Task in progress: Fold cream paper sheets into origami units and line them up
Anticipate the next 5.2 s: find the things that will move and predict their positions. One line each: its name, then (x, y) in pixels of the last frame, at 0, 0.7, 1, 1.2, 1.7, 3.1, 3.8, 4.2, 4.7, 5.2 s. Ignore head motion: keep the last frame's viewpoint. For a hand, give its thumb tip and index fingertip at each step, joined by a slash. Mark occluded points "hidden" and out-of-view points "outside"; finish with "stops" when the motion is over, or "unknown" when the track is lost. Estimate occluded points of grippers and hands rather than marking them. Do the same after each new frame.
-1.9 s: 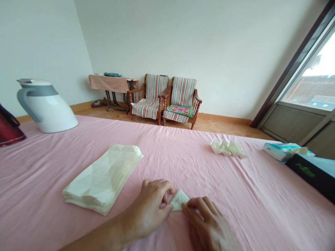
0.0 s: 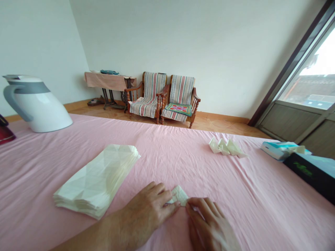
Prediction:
folded cream paper boat: (178, 196) (178, 196) (178, 197) (178, 197) (178, 197) (178, 193) (180, 181) (179, 184) (179, 184) (179, 189)
left hand: (172, 215)/(181, 209) (168, 213)/(180, 209) (169, 213)/(173, 215) (167, 210)/(167, 218) (161, 201)/(161, 215) (172, 198)/(176, 196) (181, 189)/(180, 188) (181, 183)/(181, 181) (181, 182)/(180, 181) (176, 183)/(179, 180)
right hand: (198, 217)/(185, 210) (194, 220)/(178, 205) (193, 217)/(183, 206) (197, 216)/(187, 210) (201, 209)/(194, 206) (188, 204)/(179, 195) (184, 197)/(175, 188) (182, 191)/(176, 191) (181, 191)/(178, 194) (186, 190)/(186, 179)

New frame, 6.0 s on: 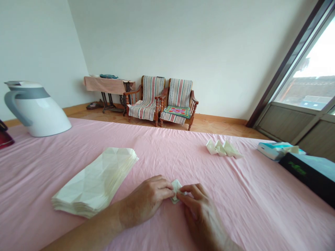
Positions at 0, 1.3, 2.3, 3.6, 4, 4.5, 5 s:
folded cream paper boat: (176, 190) (176, 190) (176, 190) (176, 190) (178, 194) (179, 199) (180, 200)
left hand: (172, 195)/(179, 205) (165, 190)/(174, 201) (162, 190)/(173, 201) (174, 186)/(174, 188) (177, 190)/(174, 195) (178, 197)/(178, 199) (180, 198)/(182, 201)
right hand: (187, 203)/(173, 203) (184, 211)/(170, 204) (186, 214)/(171, 209) (180, 211)/(169, 216) (192, 202)/(184, 199) (189, 200)/(183, 205) (188, 201)/(182, 206)

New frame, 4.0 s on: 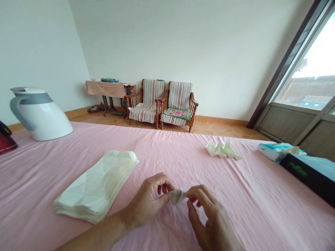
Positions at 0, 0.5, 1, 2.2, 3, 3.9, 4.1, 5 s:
folded cream paper boat: (178, 196) (180, 201) (180, 203) (178, 201) (180, 199) (180, 197) stops
left hand: (178, 193)/(174, 197) (179, 199)/(178, 201) (180, 200)/(183, 203) (176, 193)/(178, 197) (170, 191)/(172, 194) (161, 192)/(168, 188) (161, 193)/(167, 191) (175, 202)/(182, 202)
right hand: (192, 204)/(184, 201) (189, 202)/(183, 207) (188, 203)/(183, 208) (188, 199)/(184, 208) (194, 197)/(192, 203) (199, 196)/(198, 199) (199, 195)/(197, 198) (187, 199)/(181, 199)

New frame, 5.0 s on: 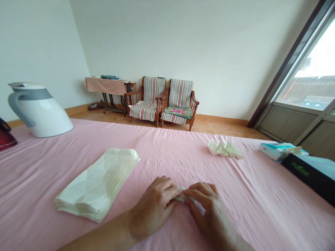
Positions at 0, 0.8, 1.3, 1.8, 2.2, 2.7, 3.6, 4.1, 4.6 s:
left hand: (177, 201)/(184, 201) (178, 196)/(181, 201) (176, 195)/(182, 201) (176, 195)/(180, 200) (176, 197)/(178, 207) (178, 198)/(185, 205) (180, 201)/(185, 206) (178, 203)/(185, 203) (176, 212)/(180, 208)
right hand: (189, 198)/(183, 198) (187, 195)/(182, 201) (185, 196)/(180, 200) (186, 195)/(182, 202) (187, 201)/(184, 209) (197, 208)/(182, 200) (196, 205)/(184, 201) (197, 211)/(182, 200) (198, 215)/(190, 215)

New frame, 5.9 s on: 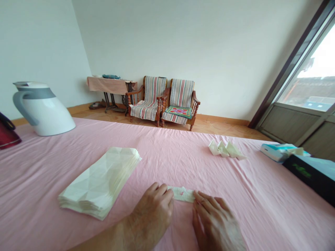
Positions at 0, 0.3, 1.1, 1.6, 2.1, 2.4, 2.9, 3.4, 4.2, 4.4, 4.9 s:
folded cream paper boat: (183, 195) (183, 195) (182, 187) (185, 195) (185, 200) (182, 204) (183, 209) (184, 211) (185, 211) (185, 211) (187, 206)
left hand: (170, 208)/(172, 212) (166, 199)/(168, 208) (174, 196)/(178, 201) (175, 193)/(175, 205) (178, 195)/(180, 205) (174, 193)/(181, 204) (174, 197)/(183, 208) (180, 205)/(181, 213) (178, 204)/(179, 212) (178, 204)/(178, 214) (179, 204)/(181, 209)
right hand: (200, 207)/(192, 206) (202, 203)/(195, 204) (198, 203)/(192, 188) (201, 202)/(195, 202) (199, 201)/(195, 197) (199, 204)/(190, 195) (193, 205)/(186, 211) (193, 208)/(188, 217) (196, 210)/(188, 213) (195, 210)/(188, 214) (202, 211)/(195, 208)

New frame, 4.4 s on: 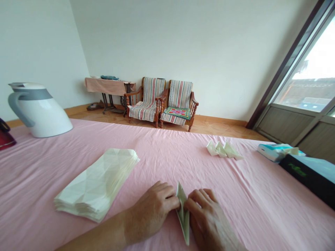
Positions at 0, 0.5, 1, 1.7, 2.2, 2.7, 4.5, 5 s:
folded cream paper boat: (183, 212) (185, 207) (182, 197) (190, 182) (202, 148) hidden (202, 145) (201, 146)
left hand: (176, 205)/(176, 215) (177, 205)/(179, 210) (175, 203)/(174, 210) (167, 191)/(175, 185) (167, 197)/(175, 198) (167, 197)/(174, 200) unknown
right hand: (193, 210)/(186, 215) (199, 212)/(193, 208) unknown

